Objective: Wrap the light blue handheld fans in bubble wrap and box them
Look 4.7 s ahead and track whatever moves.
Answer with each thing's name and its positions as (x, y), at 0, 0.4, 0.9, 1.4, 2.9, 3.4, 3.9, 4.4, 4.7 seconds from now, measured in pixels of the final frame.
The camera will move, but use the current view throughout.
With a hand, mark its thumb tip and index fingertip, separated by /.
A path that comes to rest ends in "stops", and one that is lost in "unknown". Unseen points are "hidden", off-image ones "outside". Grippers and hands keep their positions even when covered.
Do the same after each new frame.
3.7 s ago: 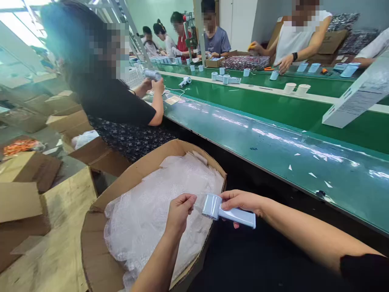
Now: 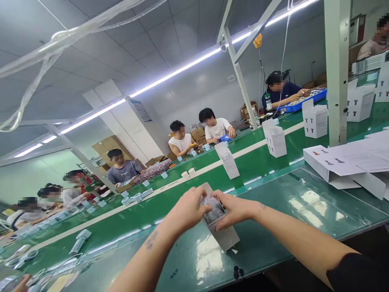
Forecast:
white product box: (222, 227) (217, 225) (195, 180) (192, 179) outside stops
left hand: (210, 213)/(212, 206) (216, 214)/(217, 218) unknown
right hand: (220, 229)/(209, 200) (220, 230)/(209, 203) (199, 188)/(200, 167) (196, 178)/(199, 161) outside outside outside outside outside

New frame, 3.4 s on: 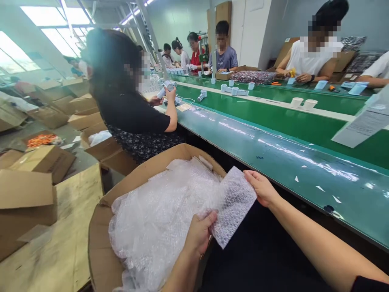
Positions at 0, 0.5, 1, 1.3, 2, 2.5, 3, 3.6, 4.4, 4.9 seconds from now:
stack of bubble wrap bags: (232, 206) (236, 202) (219, 191) (202, 185) (240, 205) (244, 208) (220, 204) (243, 209) (244, 202) (255, 217)
left hand: (219, 216)/(219, 214) (199, 188)/(193, 189) (180, 184)/(178, 180) (194, 189)/(190, 184) (187, 191)/(187, 193) (207, 184)/(206, 181) (200, 194)/(206, 198) (236, 203)/(241, 201) (234, 193)/(235, 199) (209, 186)/(213, 181)
right hand: (242, 176)/(241, 175) (249, 188)/(248, 180) (227, 188)/(218, 187) (218, 190)/(214, 189) (254, 188)/(256, 195) (268, 199)/(255, 197) (236, 174)/(231, 188) (250, 192)/(249, 196) (262, 195)/(253, 198) (267, 206)/(270, 212)

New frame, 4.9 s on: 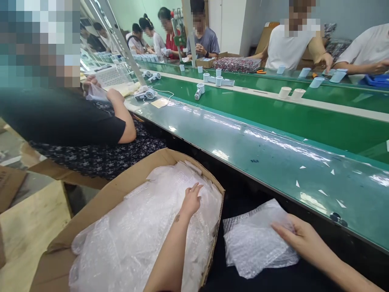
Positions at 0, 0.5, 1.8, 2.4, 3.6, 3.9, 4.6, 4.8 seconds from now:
stack of bubble wrap bags: (258, 239) (253, 232) (239, 239) (228, 231) (241, 224) (243, 219) (244, 214) (235, 221)
left hand: (200, 198)/(205, 190) (191, 195)/(192, 193) (225, 215)/(220, 220) (171, 212)/(172, 213) (201, 187)/(206, 190) (184, 187)/(187, 188) (229, 216)/(228, 229) (267, 242)/(266, 236)
right hand: (272, 225)/(274, 229) (257, 212)/(263, 216) (247, 216)/(252, 220) (244, 210)/(253, 217) (252, 202)/(252, 216) (254, 202)/(257, 213) (247, 203)/(249, 214) (251, 212)/(247, 226)

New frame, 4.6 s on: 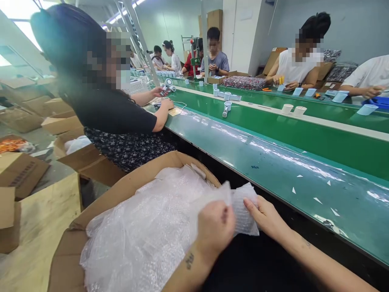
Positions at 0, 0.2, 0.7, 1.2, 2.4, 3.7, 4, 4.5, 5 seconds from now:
stack of bubble wrap bags: (242, 211) (234, 214) (238, 218) (241, 221) (247, 222) (251, 220) (248, 217) (248, 222) (256, 225)
left hand: (228, 208)/(227, 220) (260, 234)/(260, 231) (196, 178)/(195, 181) (209, 204)/(207, 198) (200, 193)/(198, 191) (232, 209)/(225, 207) (193, 209)/(187, 207) (193, 199)/(195, 196) (209, 185)/(210, 184)
right hand: (245, 201)/(247, 212) (247, 206)/(244, 221) (255, 207)/(250, 211) (248, 205)/(247, 211) (267, 219)/(261, 225) (260, 223)/(253, 218) (264, 219)/(258, 219) (262, 221)/(255, 221) (262, 222)/(255, 221)

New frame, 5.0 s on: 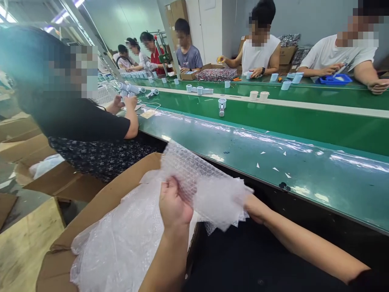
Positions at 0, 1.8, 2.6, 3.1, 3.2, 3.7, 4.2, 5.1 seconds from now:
stack of bubble wrap bags: (220, 201) (282, 152) (276, 148) stops
light blue handheld fan: (222, 106) (233, 102) (257, 145) (264, 131) (288, 134) (320, 162) (305, 156) (269, 147)
bubble wrap bag: hidden hidden hidden hidden hidden (277, 143) (271, 143) (260, 121)
left hand: (175, 176)/(178, 176) (247, 110)/(241, 110) (258, 146)/(258, 144) (269, 137)/(267, 132) (286, 142)/(283, 133) (265, 160)/(269, 155) (256, 158)/(260, 160) (255, 121)/(252, 124)
right hand: (230, 199)/(227, 199) (268, 166)/(265, 147) (267, 167)/(268, 148) (300, 145)/(292, 145) (304, 133)/(294, 136) (344, 152)/(322, 150) (318, 145)/(307, 144) (278, 136)/(271, 134)

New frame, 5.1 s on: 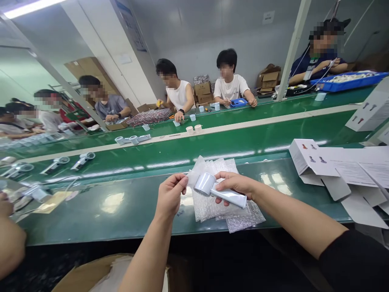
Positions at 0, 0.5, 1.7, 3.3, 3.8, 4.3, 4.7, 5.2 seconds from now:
light blue handheld fan: (218, 191) (225, 183) (205, 185) (160, 166) (190, 155) (220, 143) (244, 135) (265, 123)
bubble wrap bag: (196, 174) (168, 172) (190, 157) (161, 163) (188, 153) (215, 142) (235, 134) (249, 123)
white product box: (312, 162) (312, 162) (312, 162) (312, 162) (312, 162) (312, 162) (304, 150) (302, 169)
left hand: (190, 181)/(189, 182) (186, 179)/(187, 180) (180, 179)/(180, 179) (138, 155)/(140, 156) unknown
right hand: (215, 189)/(211, 183) (230, 188)/(213, 165) (199, 179)/(202, 173) (152, 142)/(156, 142) unknown

